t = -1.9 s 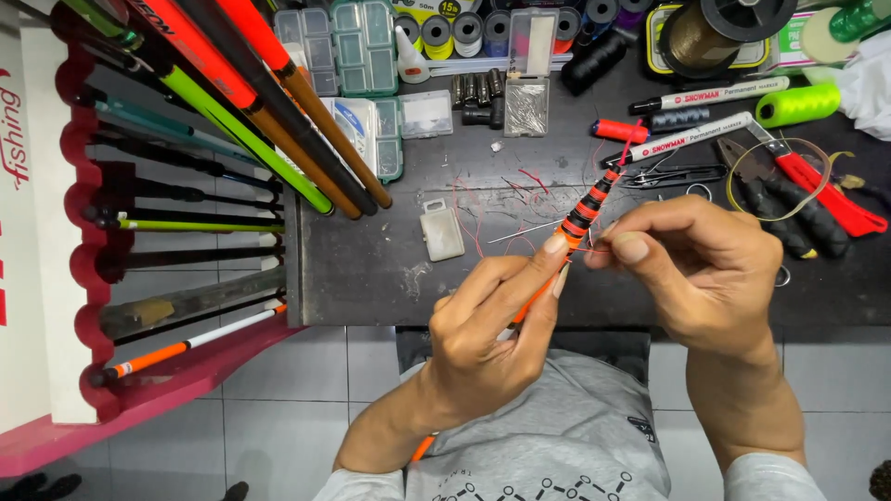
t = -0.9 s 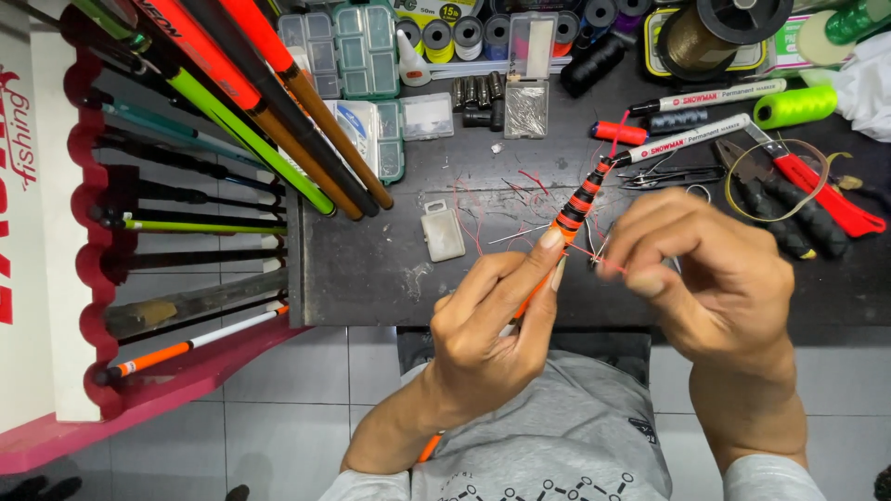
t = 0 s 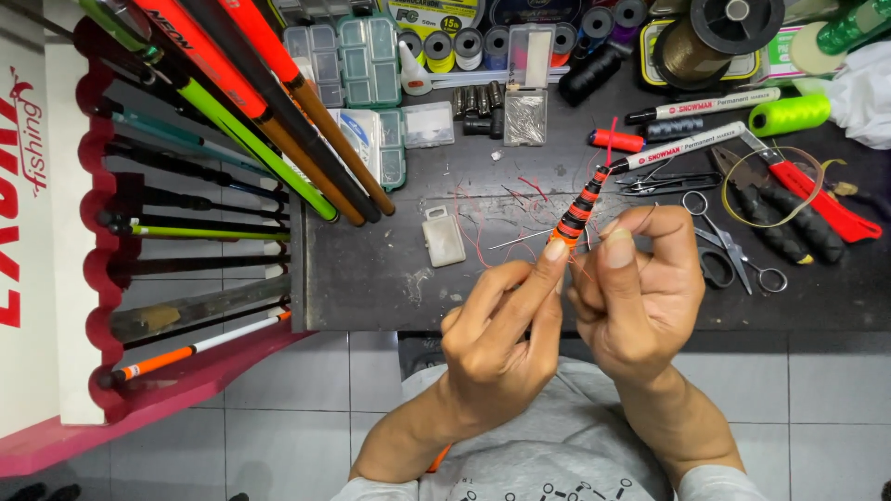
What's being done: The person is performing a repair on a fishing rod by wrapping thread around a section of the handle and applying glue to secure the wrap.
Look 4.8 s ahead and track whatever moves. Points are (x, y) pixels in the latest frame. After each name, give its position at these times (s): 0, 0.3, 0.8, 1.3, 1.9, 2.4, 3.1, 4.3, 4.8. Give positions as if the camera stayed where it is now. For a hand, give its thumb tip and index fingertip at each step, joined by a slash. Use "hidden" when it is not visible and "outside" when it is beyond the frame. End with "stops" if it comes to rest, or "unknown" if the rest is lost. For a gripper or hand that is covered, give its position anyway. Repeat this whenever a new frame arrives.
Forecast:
orange and white telescopic fishing rod: (523, 328) (527, 340) (514, 342) (515, 346) (511, 343) (519, 359) (517, 357) (512, 363) (519, 364)
red wrapping thread: (586, 242) (603, 253) (614, 290) (605, 291) (596, 289) (602, 294) (604, 293) (591, 297) (608, 280)
left hand: (547, 271)/(557, 249) (567, 284)/(564, 259) (560, 332)/(550, 279) (571, 335)/(533, 308) (562, 332)/(562, 304) (549, 311)/(585, 322) (555, 311)/(570, 320) (550, 323)/(579, 330) (571, 290)/(587, 343)
right hand: (615, 240)/(619, 245) (644, 267)/(624, 208) (670, 289)/(639, 184) (654, 288)/(625, 186) (658, 291)/(630, 186) (645, 290)/(620, 191) (645, 290)/(655, 255) (599, 296)/(586, 225) (601, 296)/(593, 241)

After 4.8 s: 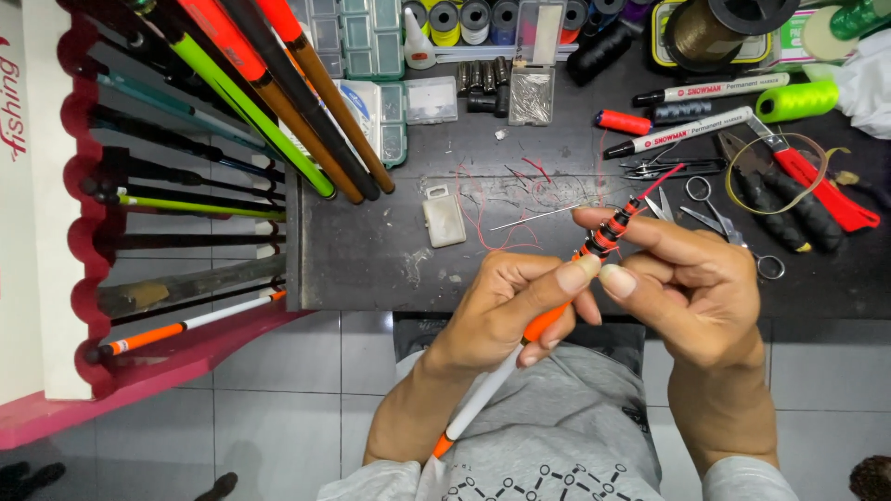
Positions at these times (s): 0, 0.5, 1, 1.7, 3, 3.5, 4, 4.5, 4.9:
orange and white telescopic fishing rod: (526, 341) (501, 317) (492, 350) (514, 325) (582, 102) (573, 54) (554, 33) (555, 45) (552, 58)
red wrapping thread: (618, 259) (622, 228) (661, 208) (743, 165) outside outside outside outside outside
left hand: (583, 266)/(596, 321) (560, 240)/(556, 289) (565, 277)/(564, 327) (593, 249)/(583, 310) outside/(705, 51) outside/(710, 2) outside outside/(683, 14) outside/(701, 29)
right hand: (610, 275)/(603, 219) (703, 311)/(640, 179) (783, 237)/(625, 122) outside/(661, 126) outside/(759, 109) outside outside outside outside

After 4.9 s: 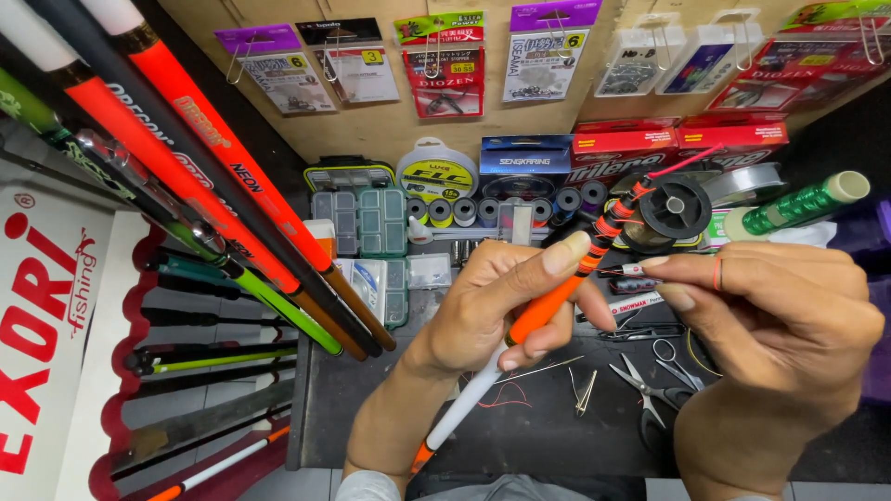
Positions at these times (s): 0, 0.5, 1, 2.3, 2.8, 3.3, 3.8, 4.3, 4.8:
orange and white telescopic fishing rod: (510, 341) (522, 345) (520, 343) (542, 347) (536, 347) (549, 353) (552, 357) (563, 362) (571, 356)
red wrapping thread: (629, 274) (636, 276) (648, 282) (650, 279) (655, 280) (659, 283) (662, 287) (686, 289) (663, 285)
left hand: (567, 245)/(608, 324) (605, 312)/(576, 294) (604, 303)/(593, 285) (609, 315)/(599, 289) (615, 313)/(586, 287) (611, 304)/(632, 303) (641, 330)/(616, 302) (633, 325)/(658, 318) (643, 314)/(653, 330)
right hand: (659, 280)/(656, 260) (670, 275)/(677, 255) (701, 308)/(690, 273) (671, 277)/(681, 261) (689, 291)/(687, 268) (674, 284)/(678, 261) (672, 287)/(678, 266) (671, 298)/(685, 273) (683, 283)/(662, 288)

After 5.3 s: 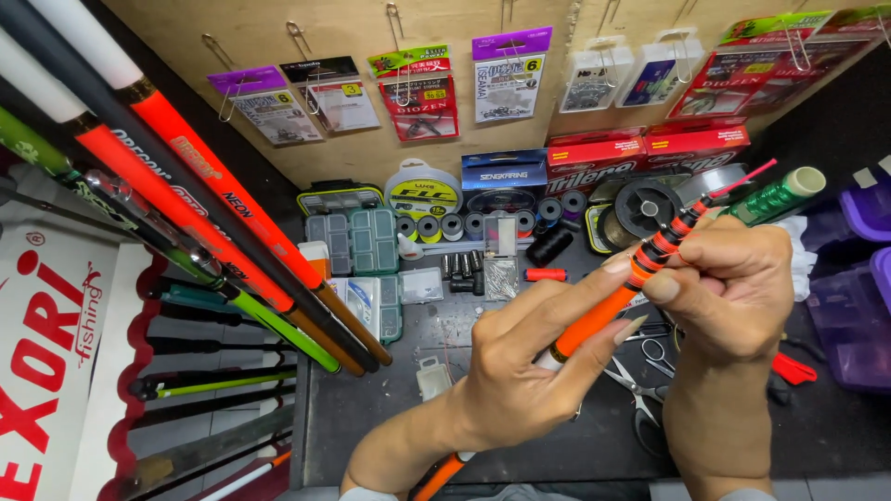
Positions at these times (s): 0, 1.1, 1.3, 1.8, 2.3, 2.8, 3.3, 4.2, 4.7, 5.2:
orange and white telescopic fishing rod: (555, 354) (523, 331) (535, 337) (551, 341) (550, 342) (545, 340) (544, 339) (536, 332) (534, 338) (542, 345)
red wrapping thread: (643, 276) (609, 260) (618, 256) (613, 272) (605, 268) (614, 264) (623, 258) (602, 272) (606, 248) (645, 250)
left hand: (625, 324)/(612, 269) (565, 281)/(558, 243) (580, 289)/(576, 251) (592, 297)/(599, 261) (591, 293)/(597, 258) (588, 292)/(590, 255) (590, 290)/(591, 253) (572, 282)/(579, 247) (572, 284)/(574, 252) (573, 287)/(595, 259)
right hand: (650, 280)/(696, 307) (779, 229)/(728, 259) (756, 235)/(698, 210) (626, 291)/(613, 278) (612, 320)/(605, 246) (634, 265)/(625, 263) (652, 239)/(635, 245) (618, 317)/(579, 298) (626, 234)/(612, 216) (676, 244)/(674, 250)

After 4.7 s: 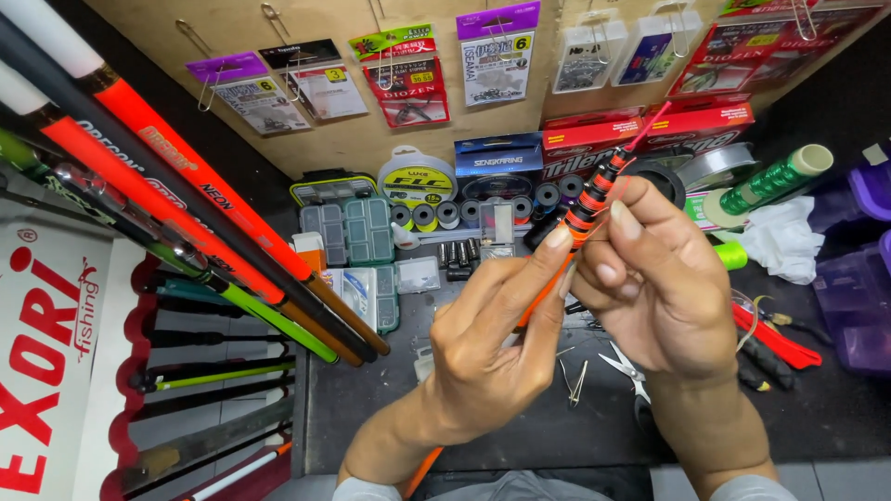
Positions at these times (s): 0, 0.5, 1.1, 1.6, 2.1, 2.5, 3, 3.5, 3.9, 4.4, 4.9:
orange and white telescopic fishing rod: (519, 328) (529, 335) (530, 347) (519, 343) (510, 350) (507, 354) (511, 350) (521, 345) (524, 345) (508, 333) (500, 336)
red wrapping thread: (596, 234) (633, 235) (659, 225) (653, 227) (655, 213) (653, 206) (657, 205) (651, 206) (648, 204) (589, 206) (581, 200)
left hand: (560, 272)/(559, 239) (562, 275)/(582, 246) (587, 294)/(592, 261) (586, 318)/(573, 261) (592, 340)/(575, 268) (564, 316)/(578, 312) (577, 321)/(570, 305) (584, 300)/(559, 253) (580, 294)/(571, 254) (555, 277)/(549, 242) (553, 270)/(542, 240)
right hand: (616, 219)/(602, 200) (665, 228)/(664, 234) (663, 279)/(670, 182) (669, 275)/(666, 153) (676, 278)/(662, 154) (675, 276)/(666, 152) (669, 270)/(666, 153) (670, 265)/(663, 149) (665, 262)/(660, 152) (602, 199)/(596, 251) (720, 207)/(703, 216)

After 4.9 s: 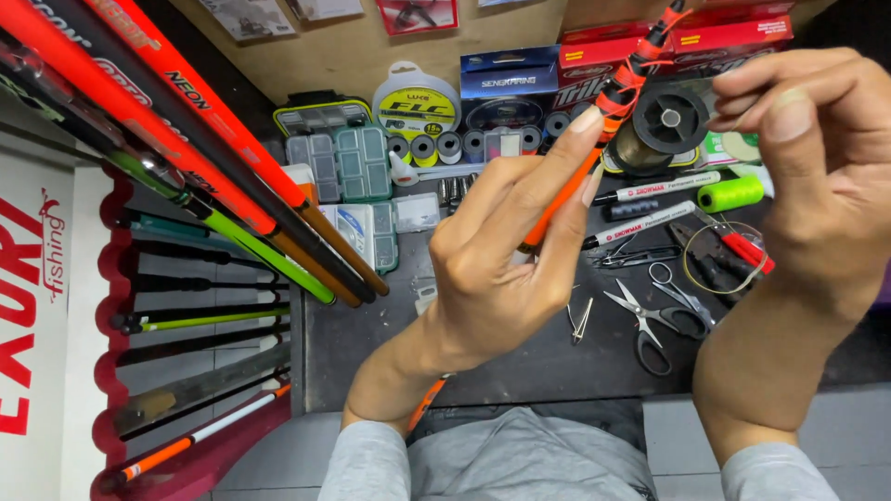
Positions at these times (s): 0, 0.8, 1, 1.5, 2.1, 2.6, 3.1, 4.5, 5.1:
orange and white telescopic fishing rod: (526, 250) (527, 271) (536, 274) (529, 265) (547, 267) (554, 264) (560, 267) (561, 264) (553, 282)
red wrapping thread: (633, 81) (634, 119) (644, 119) (640, 103) (698, 131) (701, 127) (705, 126) (707, 124) (681, 118)
metal nail clipper: (579, 321) (579, 318) (636, 262) (750, 185) (753, 207) (775, 197) (785, 194) (783, 179) (641, 260)
left hand: (588, 175)/(584, 131) (589, 192)/(589, 156) (598, 202)/(598, 159) (592, 193)/(589, 147) (605, 203)/(631, 173) (614, 212)/(649, 177) (615, 208)/(653, 178) (615, 208)/(655, 176) (609, 214)/(620, 172)
right hand: (788, 97)/(757, 117) (574, 323)/(578, 328) (640, 279)/(640, 283) (771, 216)/(887, 86) (712, 251)/(842, 223) (739, 235)/(861, 207) (741, 227)/(860, 196) (749, 225)/(863, 186) (622, 272)/(656, 209)

